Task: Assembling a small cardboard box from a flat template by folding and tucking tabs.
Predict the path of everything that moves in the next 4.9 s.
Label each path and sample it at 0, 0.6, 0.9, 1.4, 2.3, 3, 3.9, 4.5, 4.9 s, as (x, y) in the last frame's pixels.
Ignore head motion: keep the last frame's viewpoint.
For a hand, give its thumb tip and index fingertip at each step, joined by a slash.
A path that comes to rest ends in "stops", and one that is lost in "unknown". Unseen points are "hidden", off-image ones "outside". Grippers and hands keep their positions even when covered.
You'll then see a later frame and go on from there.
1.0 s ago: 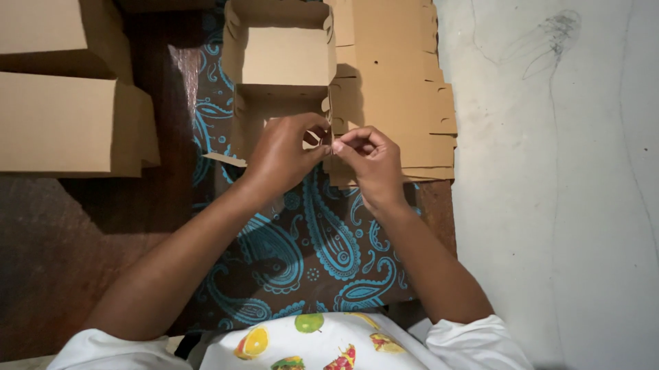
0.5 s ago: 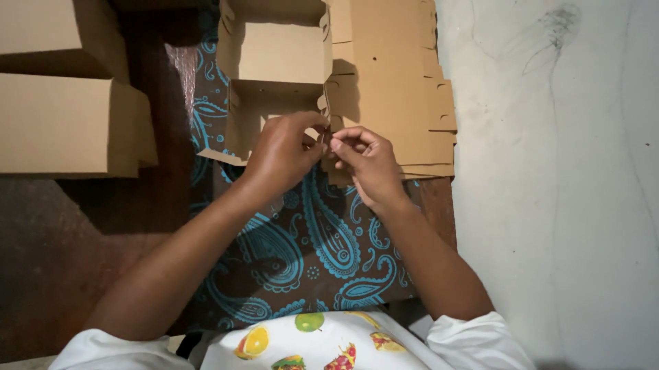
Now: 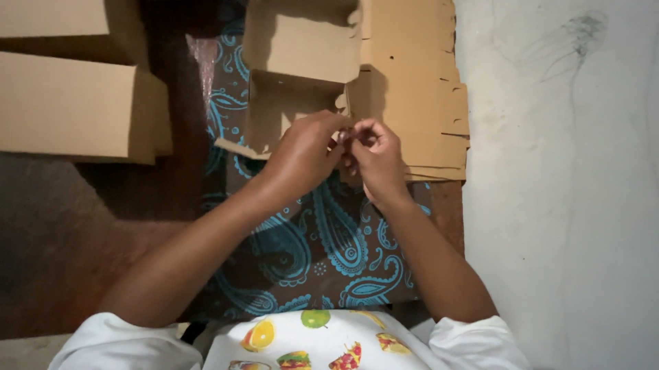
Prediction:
small brown cardboard box with hinged lid: (301, 78) (290, 86) (286, 86) (285, 86) (294, 77) (297, 75) (299, 79) (296, 78) (292, 76)
left hand: (340, 147)/(349, 129) (257, 138)/(245, 143) (242, 140)/(231, 144) (234, 128)/(235, 135) (251, 128)/(249, 133) (254, 125)/(254, 127) (252, 136)/(246, 135) (262, 137)/(244, 145) (244, 135)/(231, 149)
right hand: (345, 139)/(351, 135) (278, 172)/(280, 151) (249, 169)/(255, 180) (263, 168)/(266, 163) (262, 131)/(253, 122) (265, 138)/(264, 117) (260, 142)/(255, 124) (292, 114)/(290, 110) (342, 61)/(343, 42)

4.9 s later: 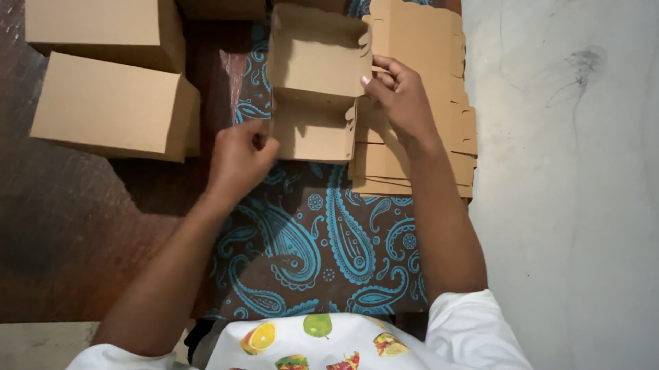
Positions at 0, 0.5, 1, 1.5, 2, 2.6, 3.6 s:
small brown cardboard box with hinged lid: (317, 89) (314, 90) (314, 96) (314, 116) (307, 121) stops
left hand: (268, 141)/(256, 153) (271, 124)/(268, 104) (266, 120)/(262, 100) (288, 152)/(268, 106) (286, 146)/(259, 131) (266, 132)/(255, 134) (264, 121)/(263, 112)
right hand: (364, 78)/(366, 61) (361, 88)/(360, 61) (374, 111)/(358, 79) (359, 128)/(353, 95) (358, 145)/(347, 108) (353, 150)/(342, 121) (329, 162)/(342, 123)

